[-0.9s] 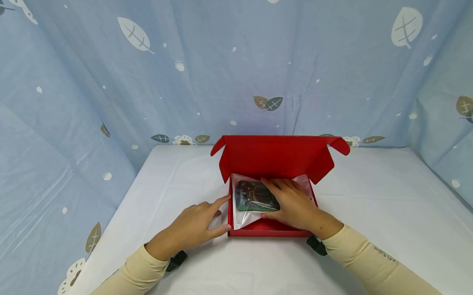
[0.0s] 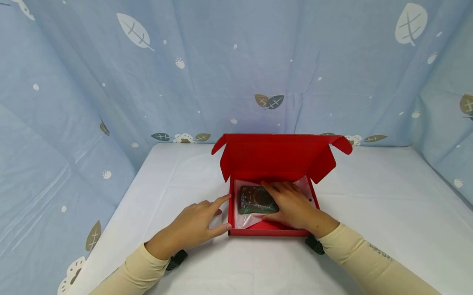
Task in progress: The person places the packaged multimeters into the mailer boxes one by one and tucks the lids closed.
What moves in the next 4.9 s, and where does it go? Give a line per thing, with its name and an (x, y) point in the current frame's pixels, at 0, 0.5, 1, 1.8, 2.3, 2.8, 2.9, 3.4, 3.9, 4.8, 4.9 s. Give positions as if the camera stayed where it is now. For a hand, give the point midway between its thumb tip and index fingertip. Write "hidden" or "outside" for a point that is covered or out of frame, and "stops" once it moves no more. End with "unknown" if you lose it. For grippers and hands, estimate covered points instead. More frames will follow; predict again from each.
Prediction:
left hand: (228, 214) (228, 214) (229, 214) (229, 214) (229, 214) (229, 214) (229, 214) (229, 214) (217, 183) (223, 169) (223, 169)
right hand: (261, 202) (261, 203) (262, 198) (312, 186) (367, 166) (365, 156) (359, 156) (342, 158) (340, 159) (332, 161) (331, 162)

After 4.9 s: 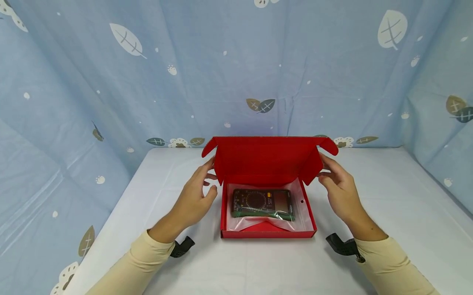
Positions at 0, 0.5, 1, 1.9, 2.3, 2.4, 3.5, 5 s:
red mailer box: (267, 185) (267, 185) (267, 187) (265, 192) (265, 198) (265, 199) (265, 203) (265, 205)
left hand: (214, 171) (216, 172) (215, 172) (209, 175) (208, 178) (208, 179) (207, 183) (219, 194)
right hand: (319, 163) (317, 163) (315, 165) (312, 174) (312, 181) (313, 181) (315, 182) (308, 197)

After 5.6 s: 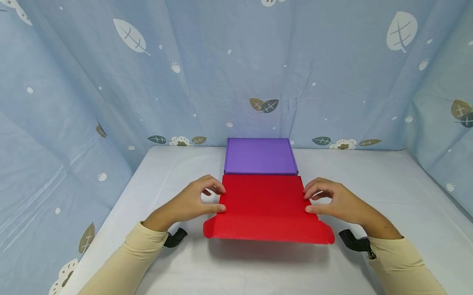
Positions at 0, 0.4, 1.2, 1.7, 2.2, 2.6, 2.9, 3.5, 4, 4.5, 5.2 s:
left hand: (223, 203) (224, 206) (226, 212) (226, 214) (227, 215) (227, 216) (228, 217) (228, 226) (239, 240) (239, 245) (234, 243)
right hand: (306, 206) (305, 208) (300, 212) stops

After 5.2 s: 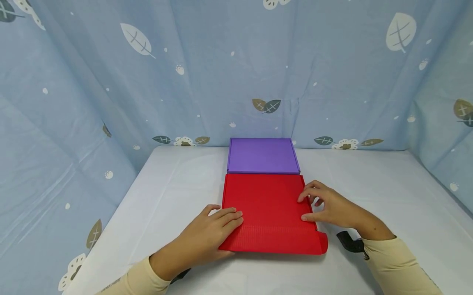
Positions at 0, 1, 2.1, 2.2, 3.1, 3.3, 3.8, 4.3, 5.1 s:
right hand: (300, 212) (300, 213) (300, 238) (301, 241) (307, 243) (308, 243) (307, 242) (307, 242) (303, 239)

